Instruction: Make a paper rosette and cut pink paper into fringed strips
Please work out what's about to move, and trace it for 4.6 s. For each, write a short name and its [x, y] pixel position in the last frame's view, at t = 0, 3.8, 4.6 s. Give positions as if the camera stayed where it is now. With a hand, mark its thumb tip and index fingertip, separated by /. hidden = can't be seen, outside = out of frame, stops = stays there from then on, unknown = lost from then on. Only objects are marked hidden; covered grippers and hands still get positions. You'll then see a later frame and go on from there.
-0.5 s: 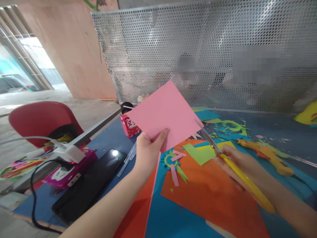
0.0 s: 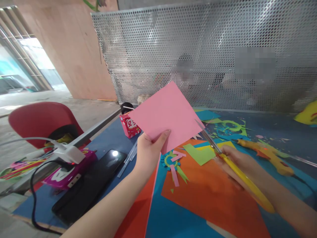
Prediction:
pink paper sheet: [167, 116] [173, 121] [175, 123]
left hand: [169, 131]/[168, 130] [174, 134]/[173, 138] [176, 135]/[174, 143]

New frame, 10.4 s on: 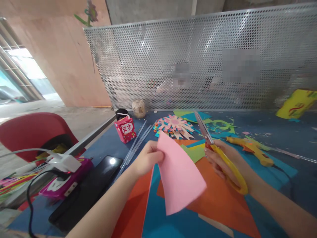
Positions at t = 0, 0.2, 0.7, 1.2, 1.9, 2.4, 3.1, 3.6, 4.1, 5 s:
pink paper sheet: [179, 176] [190, 185] [201, 199] stops
yellow-handled scissors: hidden [218, 150] [213, 150] [202, 158] [208, 151] [210, 149] [220, 146] [228, 144] [212, 159] [207, 165]
long pink paper strip: hidden [185, 152] [185, 152] [182, 150] [186, 140] [191, 145] [196, 148] [195, 151] [156, 120] [150, 123]
left hand: [162, 159]/[164, 162] [176, 173]/[176, 174] [184, 159]/[187, 154] [184, 151]/[176, 139] [184, 139]/[180, 136] [187, 144]/[181, 143] [188, 151]/[190, 162] [185, 161]/[190, 166] [168, 131]/[167, 132] [175, 135]/[174, 137]

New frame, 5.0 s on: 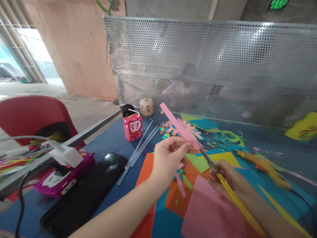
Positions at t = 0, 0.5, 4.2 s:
long pink paper strip: [179, 126] [182, 126] [183, 131]
left hand: [196, 142]/[192, 144] [194, 143]/[193, 144] [189, 139]/[187, 142]

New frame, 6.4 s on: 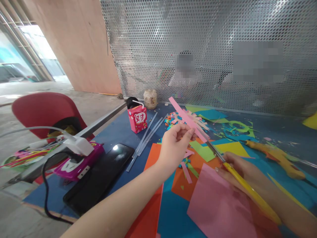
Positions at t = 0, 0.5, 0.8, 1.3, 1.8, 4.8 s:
long pink paper strip: [188, 120] [190, 121] [192, 122] [192, 124] [193, 125] [202, 135]
left hand: [195, 129]/[195, 135] [196, 130]/[197, 135] [197, 132]/[198, 138] [198, 132]/[198, 139] [196, 131]/[195, 138] [201, 134]/[201, 142]

